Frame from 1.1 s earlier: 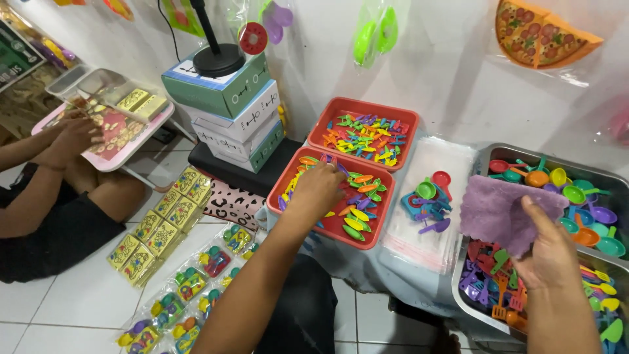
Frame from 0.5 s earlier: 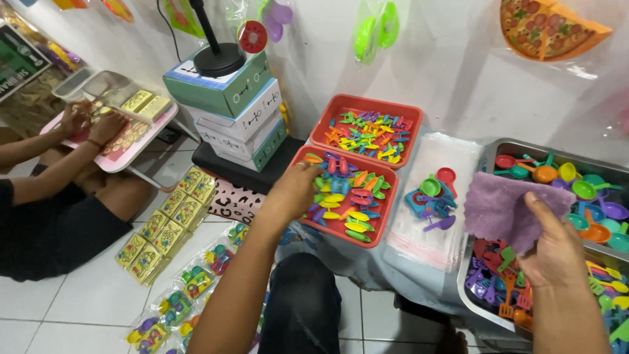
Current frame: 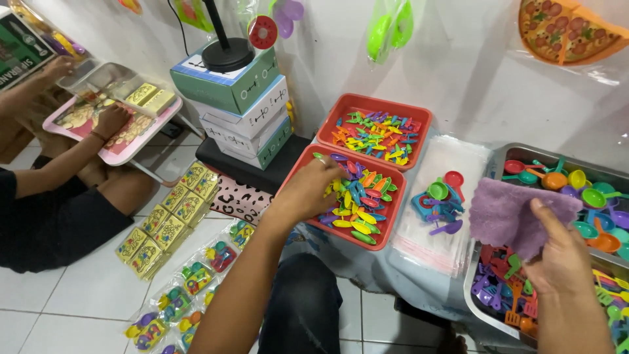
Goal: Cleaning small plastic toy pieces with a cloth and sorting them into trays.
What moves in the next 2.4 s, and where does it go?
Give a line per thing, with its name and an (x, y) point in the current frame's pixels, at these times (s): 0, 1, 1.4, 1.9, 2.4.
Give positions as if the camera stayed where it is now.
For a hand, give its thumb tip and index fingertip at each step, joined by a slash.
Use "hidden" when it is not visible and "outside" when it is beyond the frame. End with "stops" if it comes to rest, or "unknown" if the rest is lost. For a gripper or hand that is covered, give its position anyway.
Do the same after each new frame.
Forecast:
purple cleaning cloth: (517, 216) (494, 200) (469, 210) (466, 208) (475, 226)
small green plastic toy piece: hidden (457, 195) (459, 207) (462, 207) (465, 211)
left hand: (331, 200)/(343, 178) (451, 206)/(443, 185) (467, 220)/(463, 206) (453, 216)/(461, 201) (458, 217)/(463, 204)
right hand: (538, 205)/(536, 202) (505, 206)/(505, 207) (476, 228)/(471, 208) (470, 218)/(462, 205) (477, 226)/(471, 210)

